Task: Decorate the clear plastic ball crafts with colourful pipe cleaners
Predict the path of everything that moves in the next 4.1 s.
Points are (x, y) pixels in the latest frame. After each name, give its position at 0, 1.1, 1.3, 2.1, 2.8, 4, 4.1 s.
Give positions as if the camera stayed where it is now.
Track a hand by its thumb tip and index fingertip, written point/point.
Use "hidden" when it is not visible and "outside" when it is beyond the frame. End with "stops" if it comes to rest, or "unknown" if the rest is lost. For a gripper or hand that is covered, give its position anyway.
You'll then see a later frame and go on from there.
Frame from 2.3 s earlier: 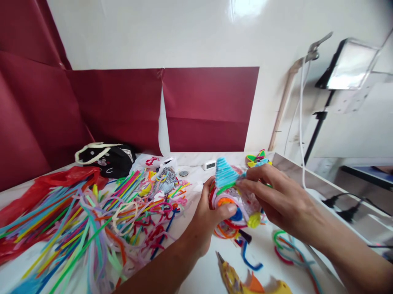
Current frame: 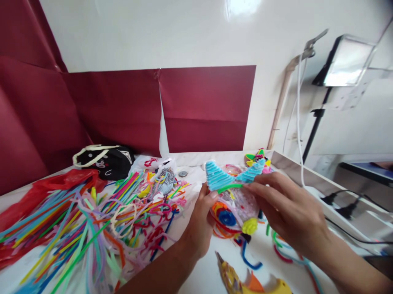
clear plastic ball craft with blue pipe cleaner ears: (235, 204) (239, 216) (239, 214) (236, 206) (232, 202) (237, 187) (238, 187)
green pipe cleaner: (236, 186) (250, 211) (248, 206) (246, 191) (247, 184) (248, 170) (248, 169)
left hand: (218, 192)/(222, 179) (213, 207)/(220, 188) (215, 202)/(221, 186) (217, 194)/(225, 194) (214, 191)/(222, 191) (216, 177)/(225, 179) (217, 178)/(224, 177)
right hand: (258, 193)/(247, 189) (261, 206)/(273, 217) (259, 203)/(269, 206) (252, 193)/(258, 194) (255, 185)/(256, 188) (258, 174)/(257, 176) (259, 174)/(258, 175)

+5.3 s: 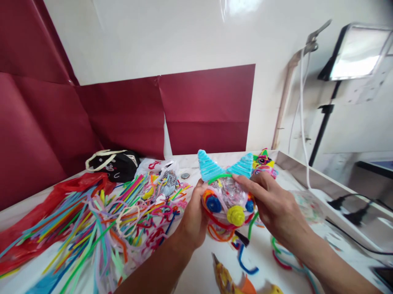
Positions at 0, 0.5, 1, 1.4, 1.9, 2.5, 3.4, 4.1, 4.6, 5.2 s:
clear plastic ball craft with blue pipe cleaner ears: (228, 196) (229, 197) (230, 198) (230, 201) (231, 204) (234, 203) (234, 201) (231, 196) stops
green pipe cleaner: (228, 176) (229, 178) (228, 179) (224, 182) (225, 185) (227, 184) (228, 181) (242, 175) (245, 177) (246, 176)
left hand: (211, 184)/(217, 190) (212, 186)/(215, 194) (212, 185)/(218, 179) (213, 186)/(219, 177) (215, 188)/(219, 177) (220, 193)/(224, 178) (241, 223)/(224, 181) (229, 213)/(215, 170) (224, 214)/(215, 172) (225, 209)/(214, 170)
right hand: (255, 193)/(235, 180) (257, 193)/(236, 181) (253, 195)/(235, 182) (253, 198)/(231, 184) (255, 200)/(231, 187) (253, 200)/(235, 185) (254, 200)/(235, 182) (263, 192)/(249, 181) (266, 191)/(255, 183) (263, 188)/(252, 181)

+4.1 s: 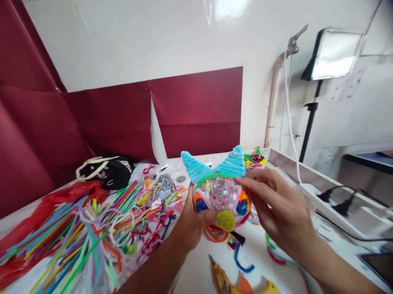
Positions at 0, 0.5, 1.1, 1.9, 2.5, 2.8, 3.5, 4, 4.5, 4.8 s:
clear plastic ball craft with blue pipe cleaner ears: (221, 196) (219, 197) (219, 194) (227, 201) (227, 201) (227, 201) (227, 201) (228, 202) (229, 203) (227, 205)
green pipe cleaner: (231, 176) (233, 177) (234, 176) (231, 183) (231, 183) (231, 183) (230, 184) (231, 186) (230, 186) (226, 188)
left hand: (218, 213)/(207, 171) (214, 214)/(206, 173) (215, 209)/(206, 172) (233, 222)/(214, 182) (233, 220)/(215, 182) (233, 225)/(215, 183) (234, 225)/(215, 182) (236, 229)/(215, 182) (225, 208)/(217, 180) (216, 193)/(214, 182)
right hand: (251, 190)/(236, 181) (254, 189)/(241, 182) (250, 187)/(240, 181) (236, 180)/(246, 177) (236, 180)/(237, 178) (235, 182)/(236, 179) (233, 182)/(231, 177) (233, 183)/(228, 180) (233, 185)/(227, 180) (229, 186)/(226, 181)

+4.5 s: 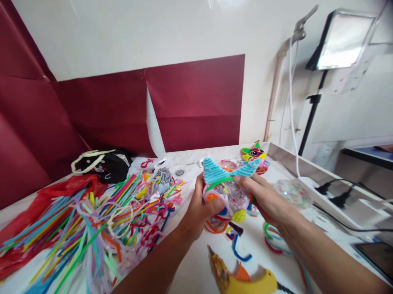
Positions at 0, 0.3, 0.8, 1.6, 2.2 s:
clear plastic ball craft with blue pipe cleaner ears: (228, 196) (226, 198) (225, 198) (216, 190) (215, 190)
green pipe cleaner: (230, 179) (226, 181) (225, 181) (249, 189) (256, 187)
left hand: (224, 201)/(216, 173) (216, 186)/(214, 175) (213, 186)/(213, 172) (203, 179)/(206, 177) (202, 178)/(204, 171)
right hand: (233, 178)/(226, 173) (229, 179)/(225, 174) (229, 179)/(224, 172) (263, 173)/(259, 167) (254, 284)/(247, 282)

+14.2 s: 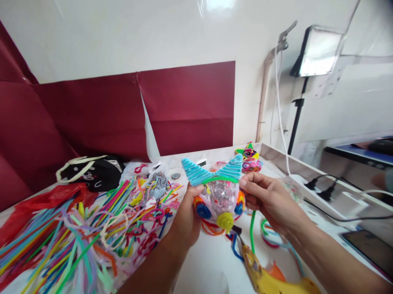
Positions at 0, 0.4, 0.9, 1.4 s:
clear plastic ball craft with blue pipe cleaner ears: (219, 200) (217, 197) (212, 192) (210, 178)
green pipe cleaner: (236, 181) (233, 179) (228, 174) (223, 162)
left hand: (204, 184)/(209, 179) (202, 183)/(209, 181) (196, 180)/(206, 178) (195, 169)/(206, 167)
right hand: (239, 181)/(244, 189) (235, 183)/(241, 184) (231, 179)/(237, 181) (228, 169)/(232, 171)

